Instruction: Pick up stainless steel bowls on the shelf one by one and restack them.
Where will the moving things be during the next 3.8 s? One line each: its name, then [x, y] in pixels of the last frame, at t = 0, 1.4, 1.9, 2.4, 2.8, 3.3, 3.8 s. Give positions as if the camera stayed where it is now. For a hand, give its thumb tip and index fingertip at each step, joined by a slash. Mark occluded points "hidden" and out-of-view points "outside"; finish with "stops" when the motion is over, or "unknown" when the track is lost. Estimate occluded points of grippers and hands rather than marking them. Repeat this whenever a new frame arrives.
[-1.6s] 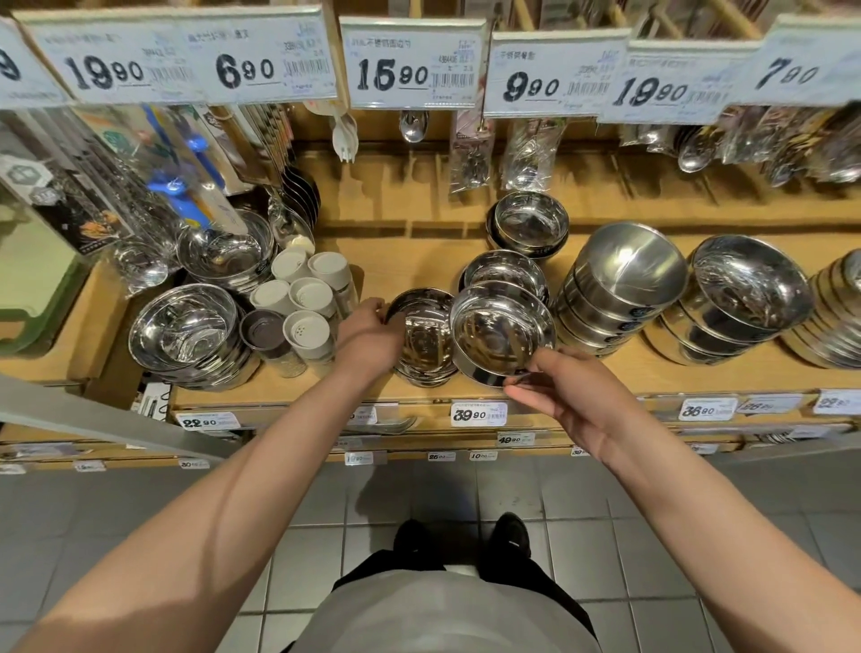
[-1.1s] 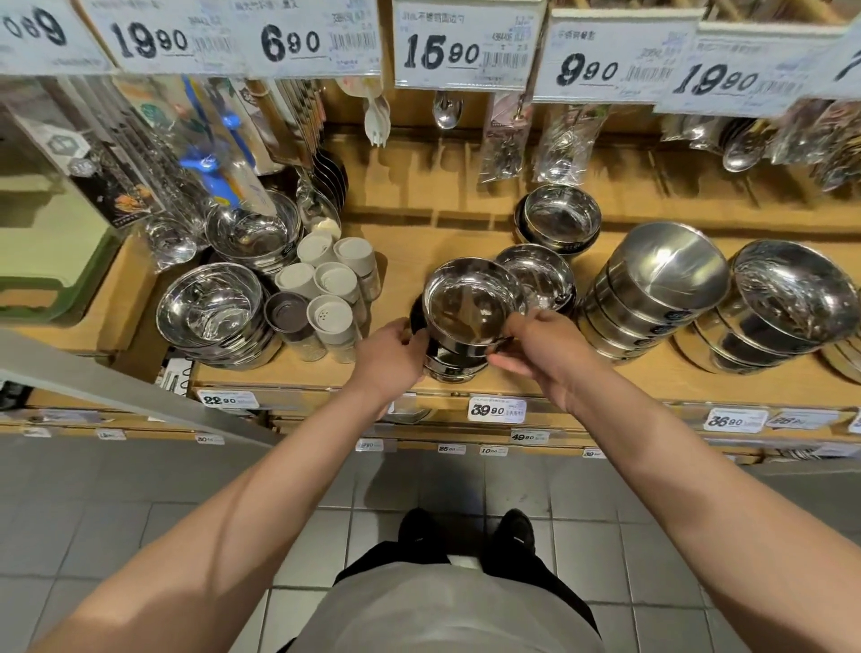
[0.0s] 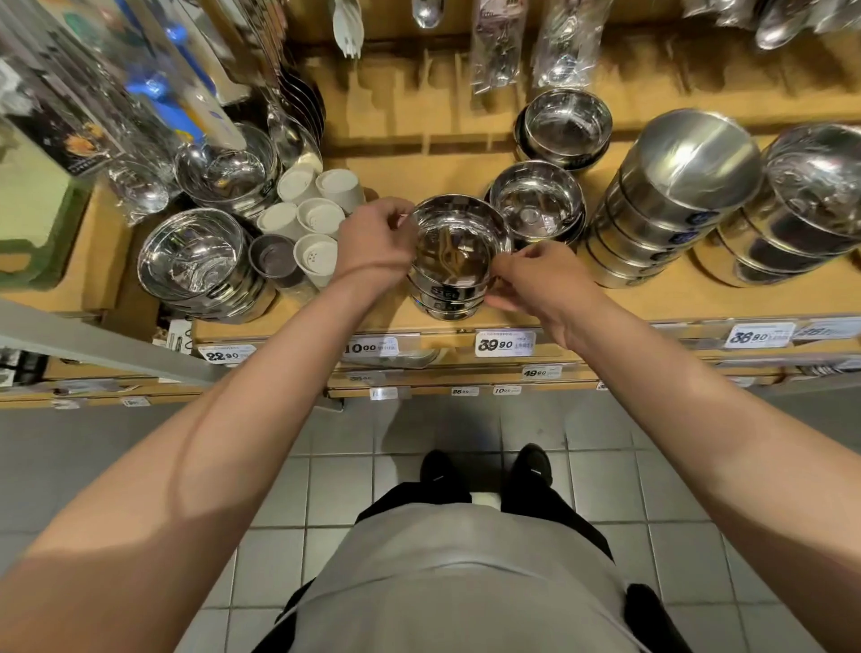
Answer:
straight-sided steel bowl: [455, 248] [456, 239] [448, 216] [443, 212] [447, 224] stops
short stack of steel bowls: [448, 304] [453, 298] [449, 274] stops
straight-sided steel bowl: [535, 202] [535, 202] [535, 202] [535, 202] [533, 198] [527, 198] [540, 129]
left hand: [413, 217]/[417, 218] [420, 246]/[416, 252] [411, 222]/[417, 237] [416, 204]/[415, 221] [398, 210]/[382, 212] [380, 220]/[376, 215] [419, 164]/[411, 150]
right hand: [487, 263]/[498, 265] [486, 231]/[483, 242] [478, 211]/[475, 232] [495, 211]/[490, 239] [538, 220]/[537, 254] [535, 221]/[536, 231] [553, 173]/[549, 179]

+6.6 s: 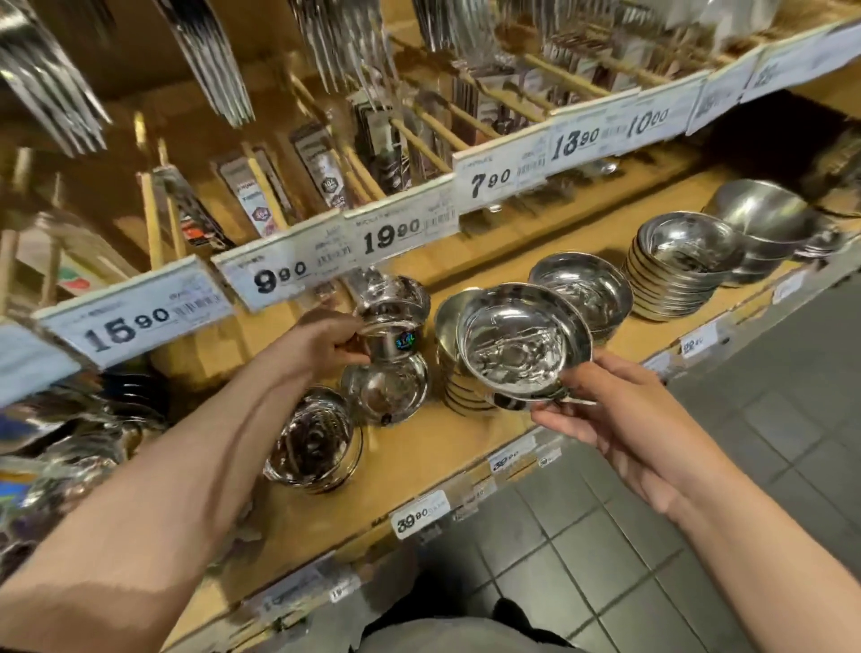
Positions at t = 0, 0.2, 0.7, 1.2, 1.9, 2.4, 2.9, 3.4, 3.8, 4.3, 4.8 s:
straight-sided steel bowl: [522, 345] [532, 359] [557, 384] [559, 392] [385, 382] [321, 384] [272, 400] [287, 411] stops
straight-sided steel bowl: [390, 330] [398, 334] [396, 356] [371, 384] [296, 414] [290, 430] [320, 439] stops
left hand: [365, 335]/[368, 332] [374, 345]/[373, 347] [369, 371]/[376, 373] [339, 416]/[344, 421] [249, 441]/[240, 447] [251, 446]/[250, 438] [226, 429]/[235, 427] [225, 432]/[245, 431] [234, 444]/[246, 443] [223, 435]/[237, 466] [220, 419]/[231, 444]
right hand: [554, 377]/[545, 367] [567, 390]/[564, 384] [596, 418]/[596, 412] [595, 427]/[595, 421] [424, 391]/[418, 393] [358, 395]/[350, 395] [310, 383]/[327, 403] [322, 405]/[324, 397] [326, 392]/[332, 395] [325, 386]/[336, 402] [329, 393]/[336, 411]

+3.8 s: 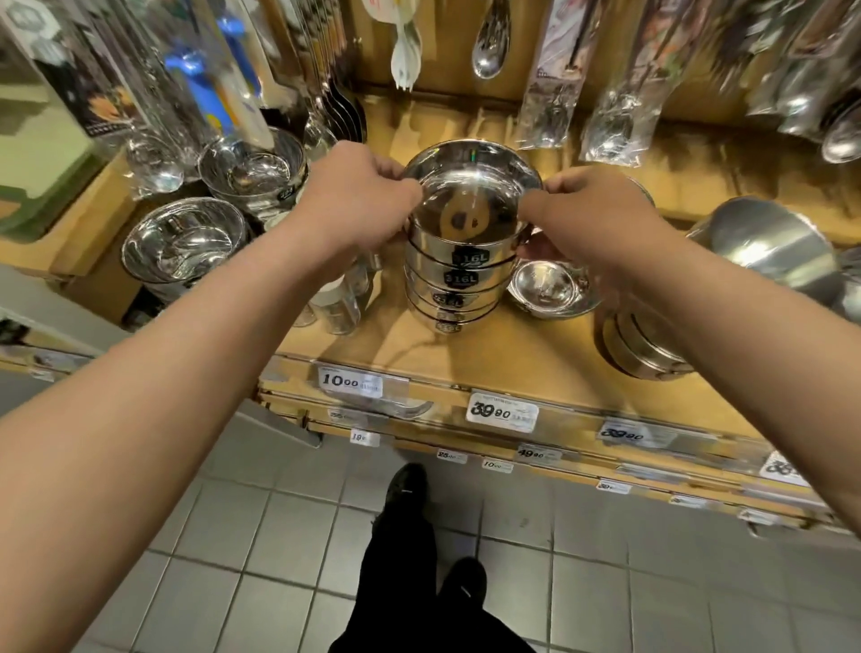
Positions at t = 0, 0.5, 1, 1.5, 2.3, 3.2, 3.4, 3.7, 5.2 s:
straight-sided steel bowl: [455, 298] [455, 298] [455, 298] [455, 298] [452, 301] [454, 303] [456, 301] [457, 297] [437, 285]
straight-sided steel bowl: [470, 202] [470, 202] [469, 206] [468, 207] [469, 205] [470, 208] [473, 207] [473, 204] [448, 191]
straight-sided steel bowl: [460, 275] [460, 275] [460, 275] [459, 280] [456, 282] [458, 285] [459, 287] [440, 255] [440, 255]
left hand: [405, 197]/[411, 210] [401, 182]/[392, 224] [407, 165]/[395, 205] [402, 165]/[426, 199] [411, 159]/[437, 200] [409, 168]/[441, 207] [414, 165]/[450, 204] [418, 162]/[443, 202] [390, 247]/[418, 253]
right hand: [524, 204]/[521, 219] [527, 196]/[520, 227] [524, 209]/[517, 234] [518, 196]/[498, 208] [532, 194]/[501, 212] [540, 195]/[500, 212] [537, 196]/[502, 212] [537, 186]/[504, 214] [495, 248]/[472, 253]

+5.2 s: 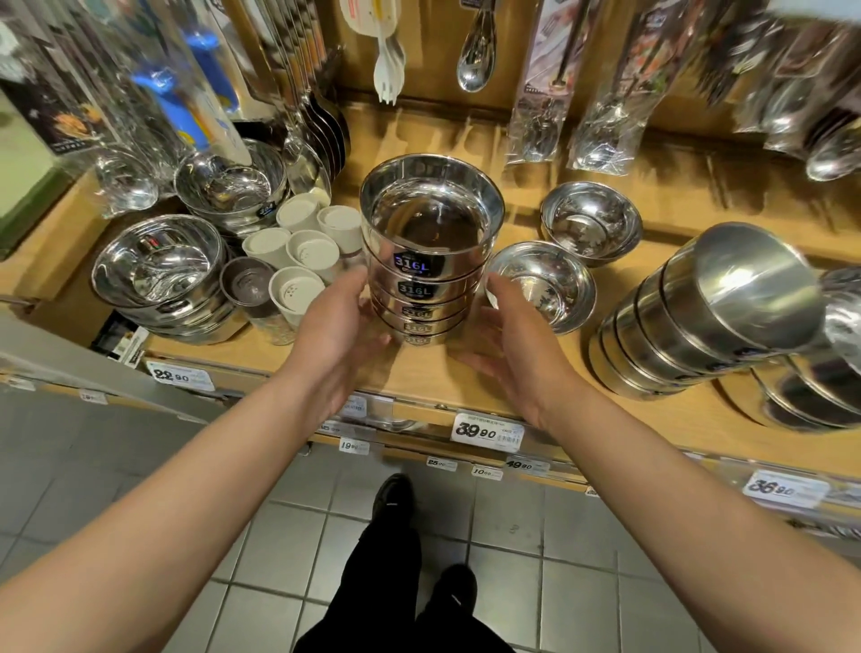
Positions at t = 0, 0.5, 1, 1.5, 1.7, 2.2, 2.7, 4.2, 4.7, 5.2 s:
straight-sided steel bowl: [420, 307] [418, 286] stops
shallow flared steel bowl: [541, 285] [541, 285] [545, 287] [565, 280] [576, 297] [801, 483] outside outside outside outside
shallow flared steel bowl: [589, 222] [589, 222] [589, 222] [589, 222] [589, 222] [589, 222] [589, 222] [643, 164] outside outside
left hand: [371, 270]/[399, 277] [506, 375]/[517, 375] [531, 323]/[519, 323] [540, 326]/[534, 323] [551, 343]/[543, 334] [687, 488]/[639, 480] [584, 304]/[592, 316] [606, 219]/[622, 203] outside outside
right hand: [478, 271]/[454, 278] [645, 405]/[629, 401] [730, 445]/[701, 427] [754, 472]/[720, 458] [759, 481]/[729, 469] [795, 501]/[773, 466] outside outside outside outside

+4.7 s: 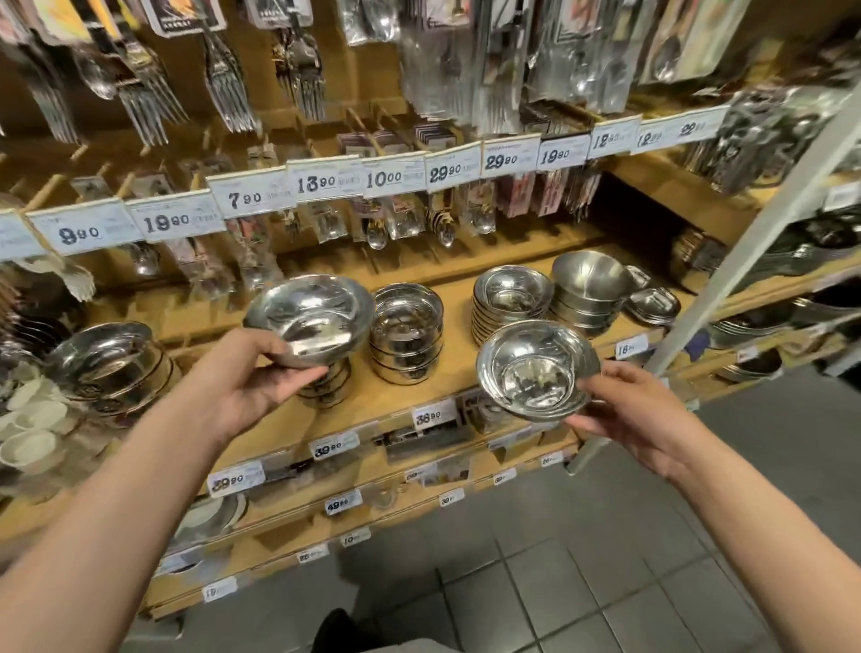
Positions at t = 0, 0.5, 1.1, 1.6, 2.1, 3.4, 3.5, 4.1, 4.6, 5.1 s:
shallow flared steel bowl: [538, 369] [578, 313] [593, 247] [561, 249] [517, 270] [528, 292] [528, 292] hidden hidden hidden
shallow flared steel bowl: [309, 320] [448, 309] [493, 265] [499, 262] [480, 277] [511, 255] [512, 262] [519, 274] stops
left hand: [292, 361]/[297, 339] [420, 324]/[424, 314] [469, 260]/[470, 267] [483, 295]/[485, 283] [458, 292]/[460, 294] [499, 279]/[480, 268] [490, 278]/[473, 270] [486, 284]/[477, 292] [488, 290]/[481, 306] [490, 291]/[480, 298]
right hand: [571, 385]/[573, 374] [616, 322]/[607, 316] [623, 243]/[609, 238] [578, 235]/[568, 232] [527, 253]/[524, 251] [540, 254]/[533, 251] [541, 265]/[538, 259] [541, 260]/[534, 255] [535, 259]/[527, 250] [541, 276]/[538, 282]

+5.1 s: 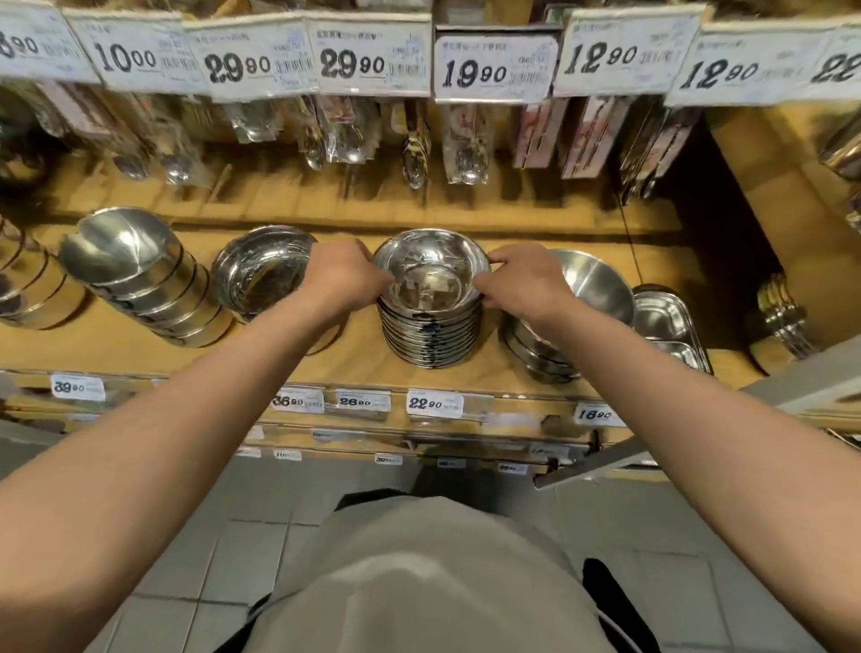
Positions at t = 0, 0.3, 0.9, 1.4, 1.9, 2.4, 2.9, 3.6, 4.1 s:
right hand: [477, 278]/[475, 284] [476, 280]/[475, 284] [484, 280]/[486, 283] [484, 267]/[487, 276] [479, 273]/[480, 280] [476, 273]/[480, 282] [482, 271]/[478, 278] [462, 268]/[471, 271] [466, 267]/[479, 275]

